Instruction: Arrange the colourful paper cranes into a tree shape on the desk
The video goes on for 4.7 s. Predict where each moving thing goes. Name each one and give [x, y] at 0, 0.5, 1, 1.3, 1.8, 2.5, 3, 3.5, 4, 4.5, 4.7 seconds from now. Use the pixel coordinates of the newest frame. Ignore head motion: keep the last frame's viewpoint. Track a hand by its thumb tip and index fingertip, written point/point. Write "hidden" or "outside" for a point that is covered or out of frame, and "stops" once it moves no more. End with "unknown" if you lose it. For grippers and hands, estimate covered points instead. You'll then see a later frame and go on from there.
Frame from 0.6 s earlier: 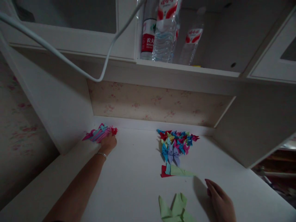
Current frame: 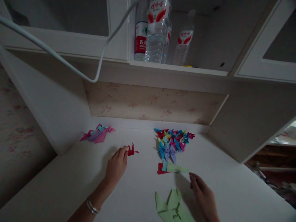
red paper crane: [131, 151] [156, 167] [157, 172] [155, 179] [156, 176] [182, 163] [183, 157] [180, 157] stops
left hand: [126, 153]/[128, 148] [150, 176]/[154, 173] [147, 170]/[149, 169] [154, 174]/[154, 176] [154, 172]/[154, 176] [178, 158]/[178, 161] [184, 152]/[183, 155] [181, 152]/[179, 154] [180, 157]/[183, 153] [140, 171]/[142, 169] [134, 173]/[137, 170]
right hand: [191, 177]/[188, 175] [158, 174]/[155, 166] [162, 175]/[157, 172] [161, 174]/[155, 172] [161, 172]/[157, 178] [153, 179]/[150, 186] [154, 182]/[149, 181] [154, 183]/[149, 182] [155, 183]/[151, 186] [154, 180]/[151, 187] [153, 180]/[150, 186]

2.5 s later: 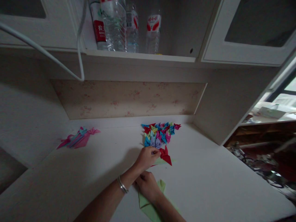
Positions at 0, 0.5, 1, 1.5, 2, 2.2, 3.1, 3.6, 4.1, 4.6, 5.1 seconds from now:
red paper crane: [165, 155] [168, 149] [165, 149] stops
pink folded paper triangle: [82, 142] [82, 142] [82, 142] [82, 142] [82, 142] [82, 142] [83, 142] [99, 143] [108, 146] [118, 149] [127, 160]
left hand: [159, 151]/[160, 153] [167, 144]/[167, 147] [164, 144]/[164, 146] [162, 150]/[166, 145] [120, 171]/[123, 168] [114, 174]/[117, 171] unknown
right hand: [135, 176]/[133, 184] [137, 179]/[132, 179] [138, 180]/[133, 180] [138, 180]/[134, 183] [136, 177]/[133, 184] [135, 178]/[133, 183] [73, 151]/[80, 148] [95, 149]/[100, 142] unknown

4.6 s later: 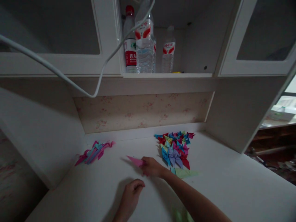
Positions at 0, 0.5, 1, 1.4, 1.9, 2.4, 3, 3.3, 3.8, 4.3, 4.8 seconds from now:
pink folded paper triangle: [137, 163] [152, 175] [148, 176] [146, 177] [135, 173] [146, 175] [187, 171] [186, 175] [186, 173] [187, 172] [189, 172]
left hand: [142, 185]/[145, 187] [155, 191]/[155, 188] [151, 190]/[150, 180] [146, 189]/[145, 177] [133, 177]/[133, 180] [146, 183]/[147, 190] [147, 184]/[147, 187] [148, 185]/[148, 187] [147, 185]/[148, 188] [148, 186]/[148, 188] [147, 189]/[148, 190]
right hand: [142, 169]/[140, 167] [154, 174]/[153, 163] [152, 177]/[146, 173] [156, 175]/[151, 165] [151, 183]/[151, 166] [157, 167]/[156, 160] [198, 167]/[199, 168] [196, 171]/[196, 170] [198, 171]/[196, 171] [190, 173]/[188, 176] [143, 190]/[142, 207]

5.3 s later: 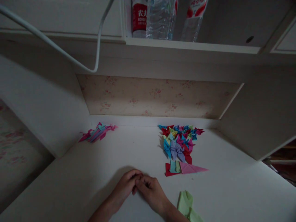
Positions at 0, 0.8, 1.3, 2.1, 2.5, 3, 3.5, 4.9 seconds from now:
pink paper crane: [111, 128] [111, 128] [116, 127] [145, 171] [144, 175] [144, 176] [154, 175] [196, 183]
left hand: [141, 176]/[144, 178] [117, 133]/[117, 130] [121, 128]/[119, 126] [143, 175]/[140, 160] [144, 175]/[143, 167] [143, 172]/[141, 164] [140, 173]/[138, 169] [191, 180]/[191, 191]
right hand: [137, 178]/[133, 192] [135, 183]/[141, 194] [134, 184]/[141, 193] [151, 167]/[143, 174] [148, 174]/[146, 173] [151, 180]/[149, 176] [154, 181]/[156, 181] [235, 192]/[222, 184]

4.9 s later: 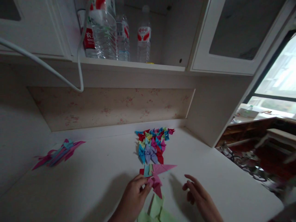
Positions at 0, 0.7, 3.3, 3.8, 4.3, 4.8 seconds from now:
pink paper crane: [155, 183] [170, 157] [167, 157] stops
light blue paper crane: [68, 145] [68, 145] [66, 145] [69, 146] [114, 177] [112, 181]
left hand: [152, 180]/[154, 191] [171, 151]/[169, 153] [92, 198]/[100, 193] [100, 193]/[94, 200] [102, 193]/[100, 201] [115, 185]/[116, 193]
right hand: [189, 180]/[184, 176] [197, 166]/[195, 166] [64, 156]/[66, 148] [74, 150]/[70, 150] [120, 177]/[119, 174] [121, 189]/[117, 189]

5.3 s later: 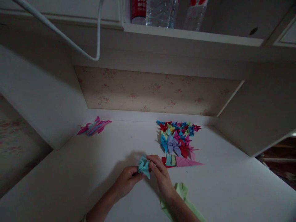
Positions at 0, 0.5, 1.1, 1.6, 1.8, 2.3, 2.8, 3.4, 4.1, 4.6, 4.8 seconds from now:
light blue paper crane: [144, 166] [143, 172] [146, 170] [147, 164] [151, 156] [203, 131] [197, 142] stops
left hand: [146, 173]/[144, 180] [147, 174]/[145, 181] [146, 173]/[140, 179] [149, 172]/[145, 175] [149, 171]/[146, 174] [147, 170]/[146, 173] [146, 169]/[144, 173] [145, 167]/[144, 172] [147, 172]/[145, 176] stops
right hand: [151, 164]/[146, 159] [144, 172]/[142, 175] [148, 168]/[144, 170] [150, 162]/[148, 165] [154, 157]/[152, 162] [204, 134]/[202, 136] [202, 143]/[199, 143] [198, 142]/[194, 139] [183, 168]/[183, 169] [144, 171]/[144, 175] [144, 172]/[143, 176]

